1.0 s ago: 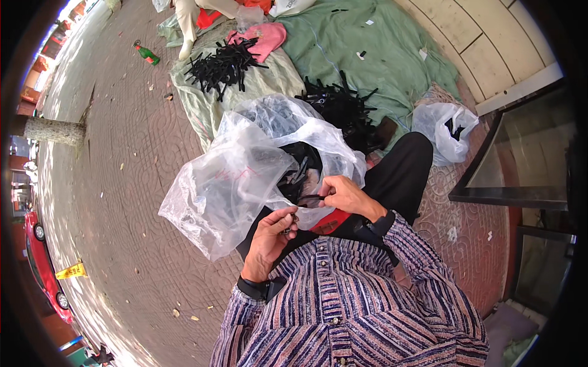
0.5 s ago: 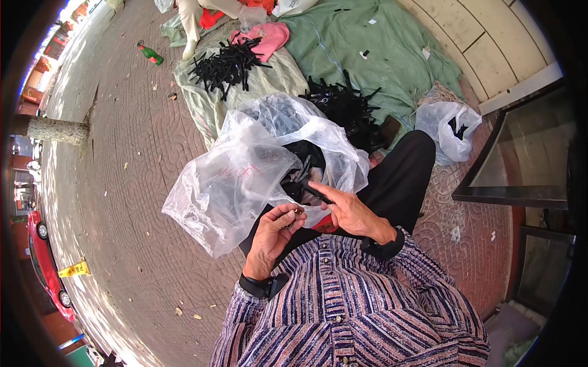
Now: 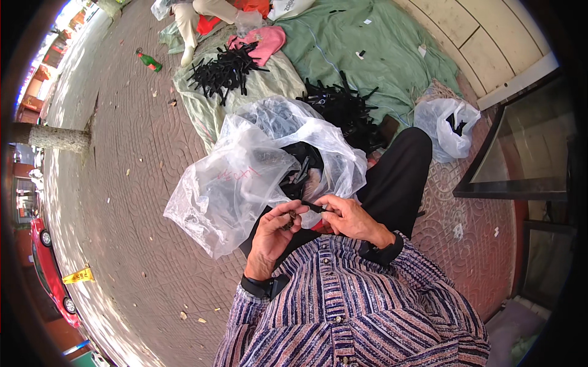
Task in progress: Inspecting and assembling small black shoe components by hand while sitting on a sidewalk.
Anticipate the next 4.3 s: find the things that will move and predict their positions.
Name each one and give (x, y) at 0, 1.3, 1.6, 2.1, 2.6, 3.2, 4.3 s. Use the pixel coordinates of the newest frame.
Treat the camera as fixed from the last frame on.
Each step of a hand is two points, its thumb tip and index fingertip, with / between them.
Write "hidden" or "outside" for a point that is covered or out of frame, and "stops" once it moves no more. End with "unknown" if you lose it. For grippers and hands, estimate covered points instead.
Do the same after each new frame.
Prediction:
black fabric strap: (314, 207) (304, 219) (307, 218) (305, 203) (303, 203) (304, 208) (306, 216)
left hand: (288, 216)/(296, 203) (303, 223)/(300, 214) (310, 220)/(307, 213) (305, 210)/(299, 205) (300, 209)/(299, 202) (298, 209)/(303, 204) (295, 218)/(301, 207)
right hand: (326, 216)/(318, 206) (313, 220)/(314, 224) (313, 218)/(314, 216) (308, 195)/(307, 198) (307, 196)/(306, 198) (310, 198)/(309, 199) (313, 217)/(308, 202)

